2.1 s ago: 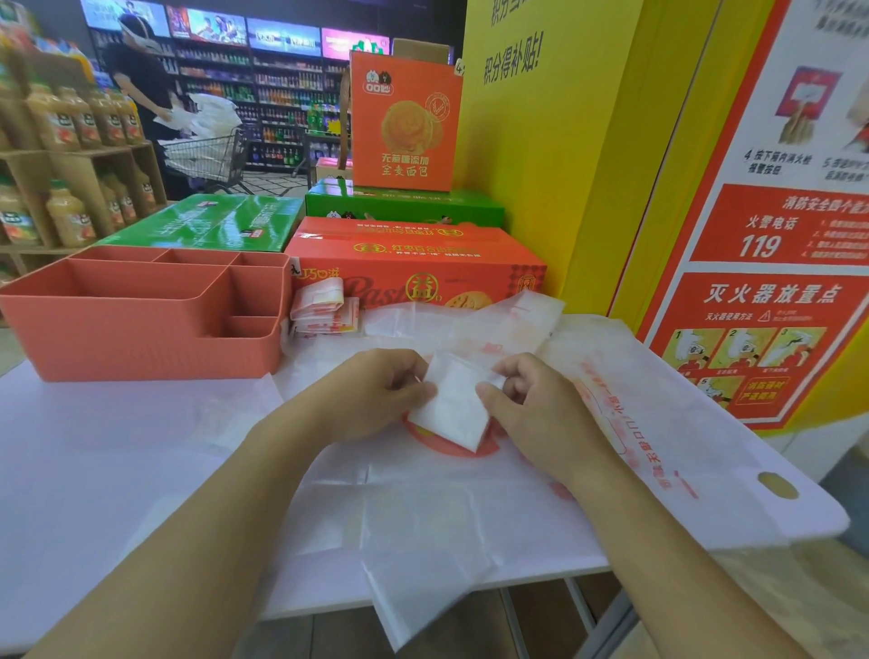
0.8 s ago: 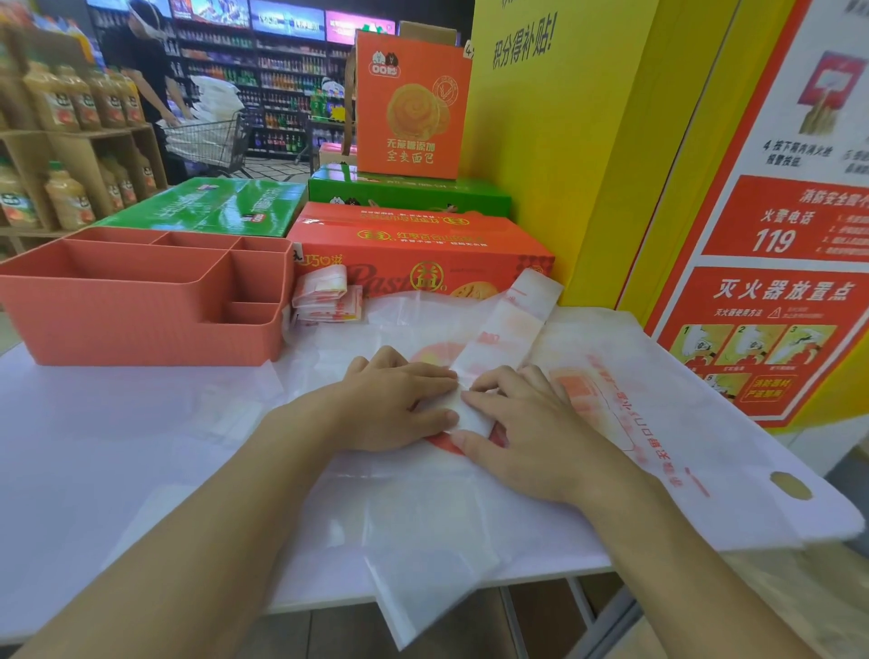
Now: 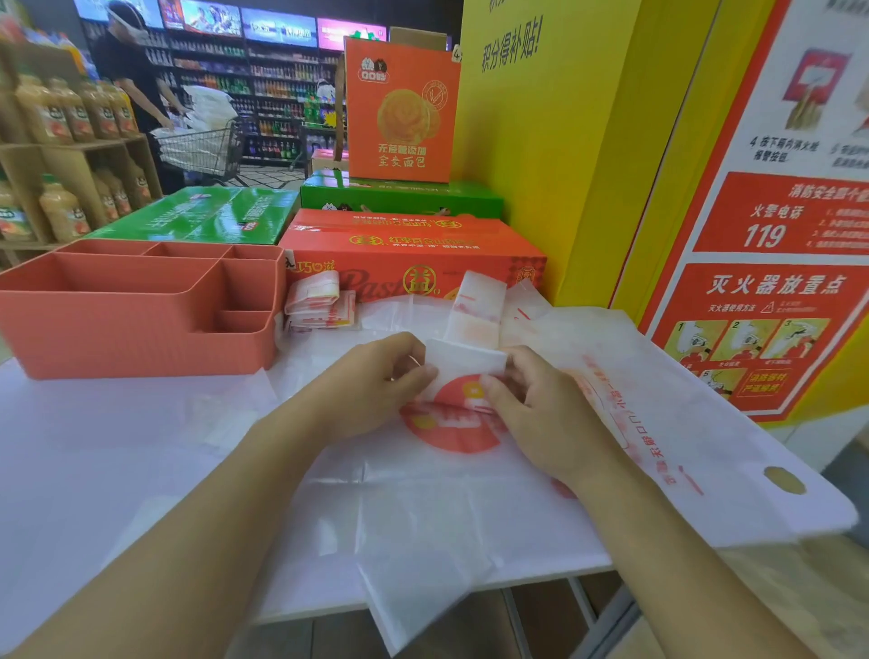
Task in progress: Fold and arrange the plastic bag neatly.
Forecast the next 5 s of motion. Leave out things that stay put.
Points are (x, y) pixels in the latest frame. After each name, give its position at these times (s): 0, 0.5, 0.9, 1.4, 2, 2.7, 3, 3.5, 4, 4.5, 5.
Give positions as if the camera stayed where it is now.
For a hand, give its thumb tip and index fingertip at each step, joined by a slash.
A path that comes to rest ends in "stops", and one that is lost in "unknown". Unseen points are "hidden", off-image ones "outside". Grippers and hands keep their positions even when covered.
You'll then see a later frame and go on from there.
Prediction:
white plastic bag with red print: (462, 367) (464, 373) (456, 372) (457, 376) (454, 383) (462, 368) (462, 374) (454, 389) (456, 397) (468, 377) (464, 375)
left hand: (432, 367)/(419, 379) (434, 378)/(426, 365) (431, 384)/(430, 363) (447, 403)/(451, 370) (425, 410)/(437, 370) (433, 370)/(418, 373) (430, 368)/(418, 376) (440, 377)/(450, 371) (454, 404)/(453, 369) (451, 368)/(439, 375) (446, 371)/(416, 387)
right hand: (484, 379)/(482, 372) (485, 383)/(499, 347) (476, 395)/(471, 369) (483, 409)/(460, 377) (493, 416)/(462, 379) (489, 377)/(487, 375) (486, 388)/(498, 348) (481, 394)/(463, 370) (482, 408)/(458, 368) (481, 390)/(473, 380) (486, 374)/(490, 371)

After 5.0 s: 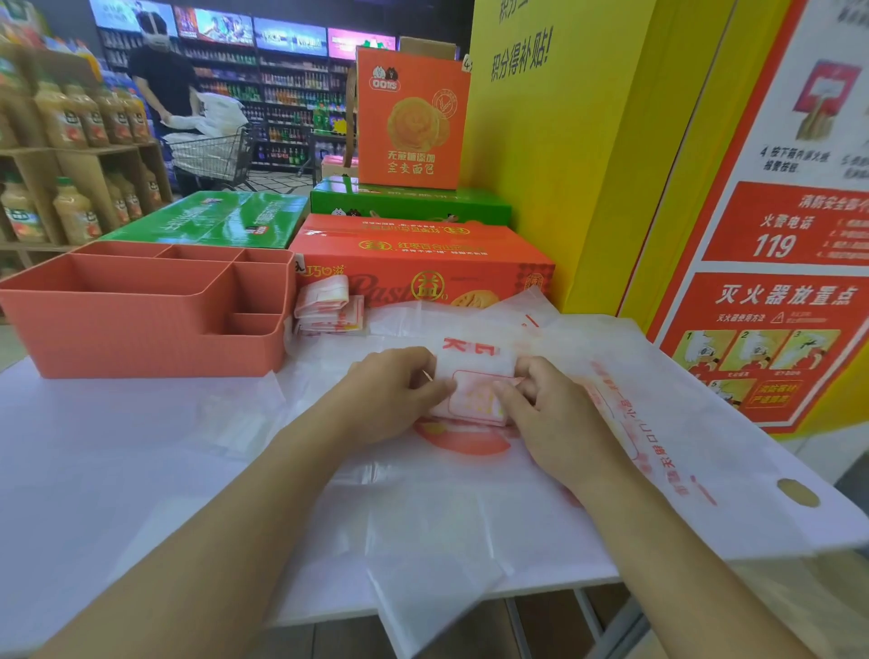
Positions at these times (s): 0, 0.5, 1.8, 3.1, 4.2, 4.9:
white plastic bag with red print: (472, 380) (474, 387) (463, 399) (449, 351) (320, 284) (324, 286)
left hand: (455, 377)/(425, 392) (456, 382)/(432, 368) (455, 406)/(464, 366) (419, 344)/(421, 366) (383, 415)/(381, 382) (381, 412)/(376, 382)
right hand: (495, 380)/(499, 377) (489, 391)/(513, 352) (484, 395)/(470, 385) (483, 365)/(480, 368) (335, 281)/(343, 299) (405, 332)/(426, 353)

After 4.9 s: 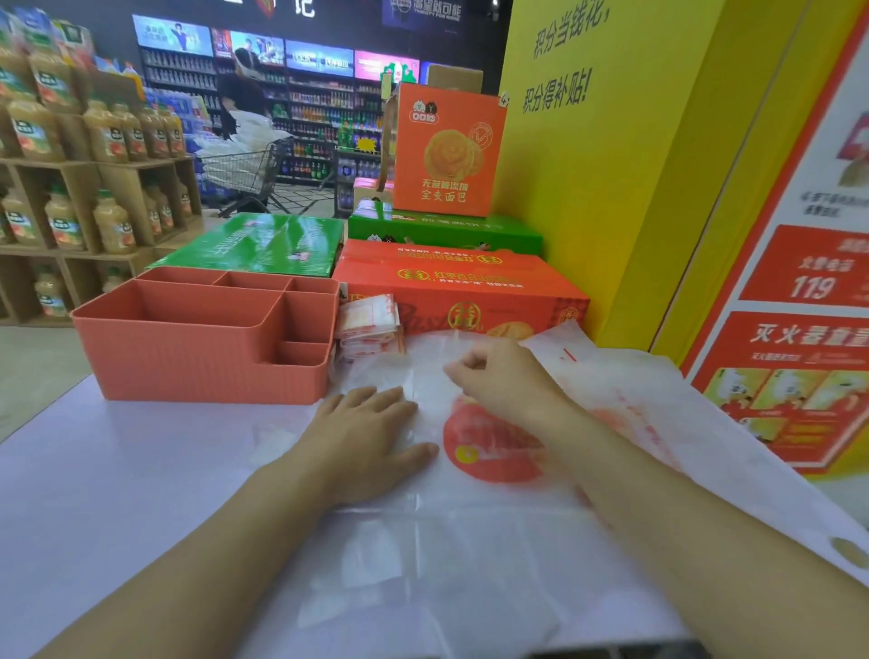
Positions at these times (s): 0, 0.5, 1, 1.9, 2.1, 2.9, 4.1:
white plastic bag with red print: (486, 446) (486, 446) (523, 458) (533, 456) (531, 456) (523, 437) (539, 455)
left hand: (433, 450)/(419, 414) (440, 448)/(421, 406) (503, 576)/(510, 494) (457, 491)/(501, 479) (433, 473)/(429, 494) (380, 444)/(359, 435) (532, 512)/(503, 436)
right hand: (451, 367)/(470, 389) (550, 483)/(540, 464) (550, 482)/(543, 459) (606, 538)/(563, 479) (652, 509)/(621, 498) (683, 469)/(712, 462) (582, 503)/(564, 445)

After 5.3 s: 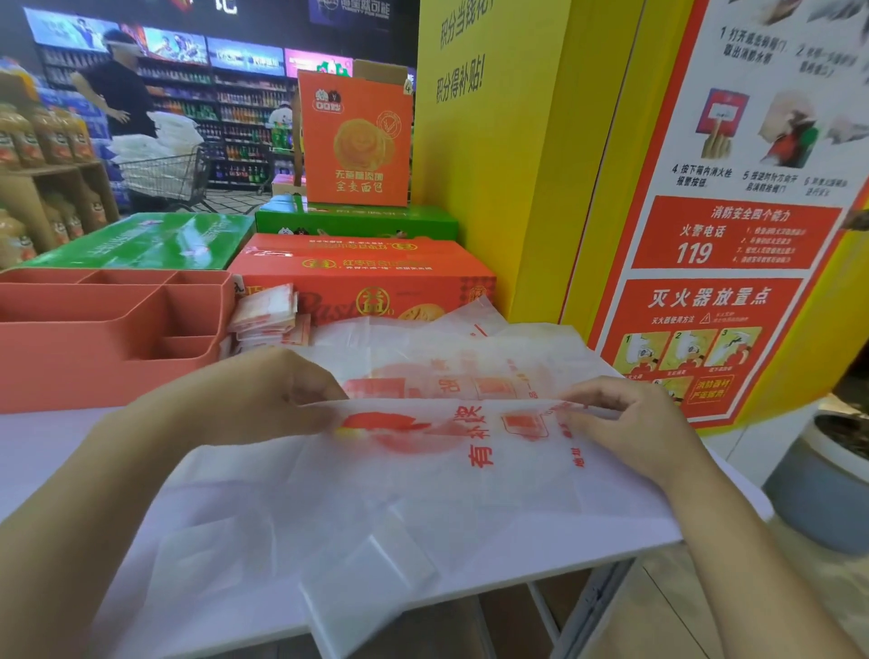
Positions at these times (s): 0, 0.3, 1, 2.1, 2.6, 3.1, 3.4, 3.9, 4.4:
white plastic bag with red print: (428, 419) (421, 419) (408, 418) (417, 413) (414, 417) (395, 425) (397, 423) (407, 410) (412, 400)
left hand: (344, 417)/(348, 426) (317, 413)/(299, 427) (280, 393)/(261, 376) (360, 406)/(381, 388) (403, 445)/(422, 409) (355, 417)/(342, 368) (379, 432)/(377, 380) (355, 422)/(395, 403) (352, 400)/(378, 378)
right hand: (561, 416)/(560, 403) (568, 396)/(573, 396) (570, 397)/(589, 370) (568, 402)/(555, 387) (420, 430)/(416, 390) (417, 436)/(419, 397) (439, 438)/(428, 405) (471, 431)/(430, 404) (488, 407)/(489, 424)

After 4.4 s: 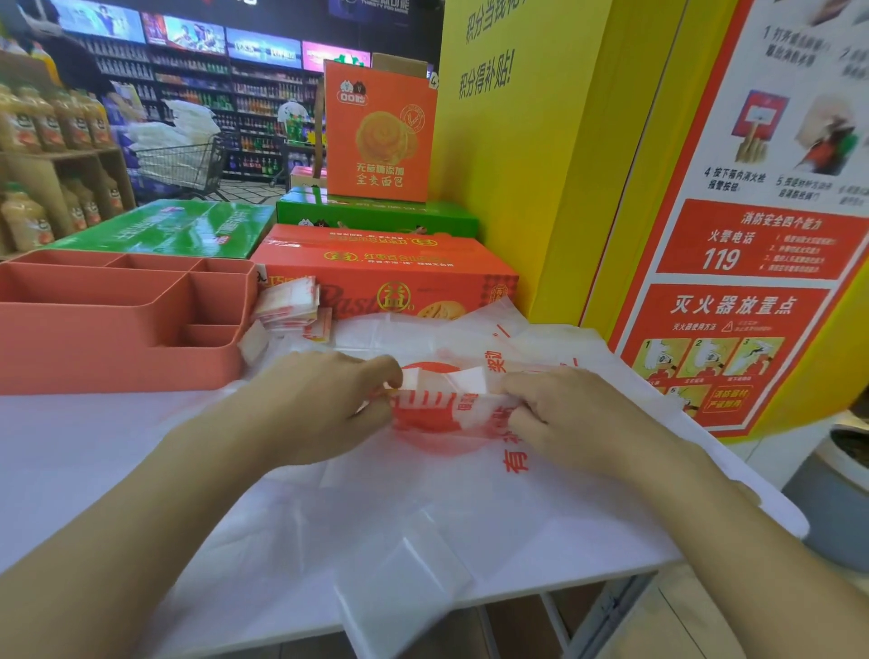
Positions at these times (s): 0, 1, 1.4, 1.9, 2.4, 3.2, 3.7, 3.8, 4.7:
white plastic bag with red print: (441, 397) (425, 398) (428, 403) (428, 401) (427, 379) (425, 394) (415, 397) (415, 397) (456, 380)
left hand: (384, 395)/(406, 374) (381, 394)/(400, 380) (417, 423)/(423, 386) (421, 436)/(422, 384) (378, 386)/(380, 393) (366, 387)/(370, 386) (341, 401)/(352, 390) (339, 396)/(351, 391) (350, 374)/(375, 395)
right hand: (517, 407)/(519, 425) (507, 394)/(491, 368) (444, 421)/(436, 381) (437, 433)/(423, 383) (493, 374)/(477, 365) (475, 360)/(461, 342) (423, 402)/(413, 403) (430, 397)/(417, 397) (390, 419)/(385, 406)

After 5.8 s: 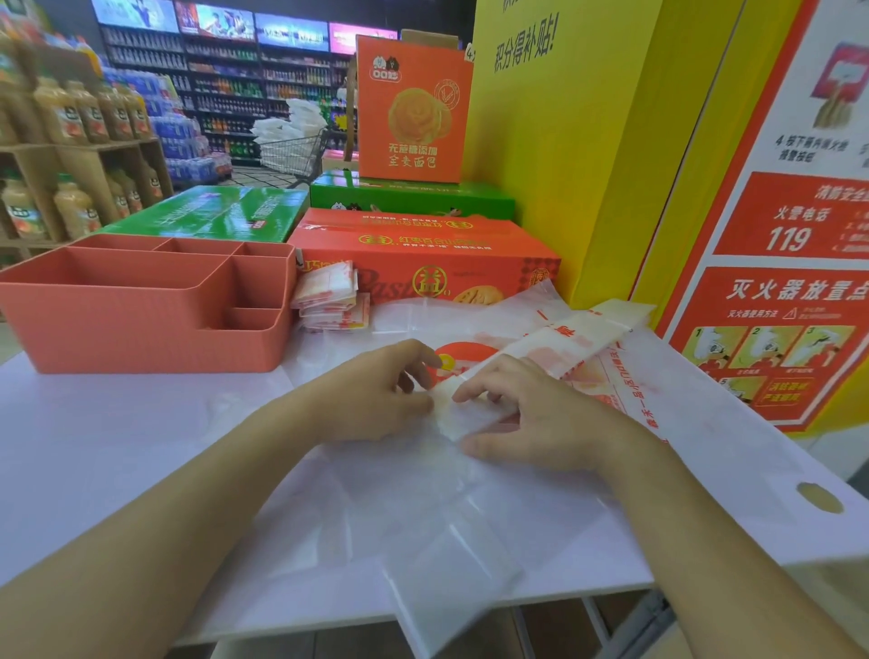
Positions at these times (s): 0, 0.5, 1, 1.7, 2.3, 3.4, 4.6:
white plastic bag with red print: (489, 387) (473, 380) (460, 378) (461, 392) (464, 400) (471, 401) (467, 390)
left hand: (430, 397)/(445, 367) (425, 402)/(449, 372) (431, 377)/(437, 367) (434, 376)/(413, 387) (437, 377)/(434, 374) (445, 425)/(460, 378) (433, 372)/(437, 380)
right hand: (463, 445)/(454, 402) (479, 385)/(486, 414) (481, 387)/(462, 374) (477, 377)/(489, 393) (477, 403)/(476, 381) (460, 463)/(453, 402) (481, 381)/(490, 369)

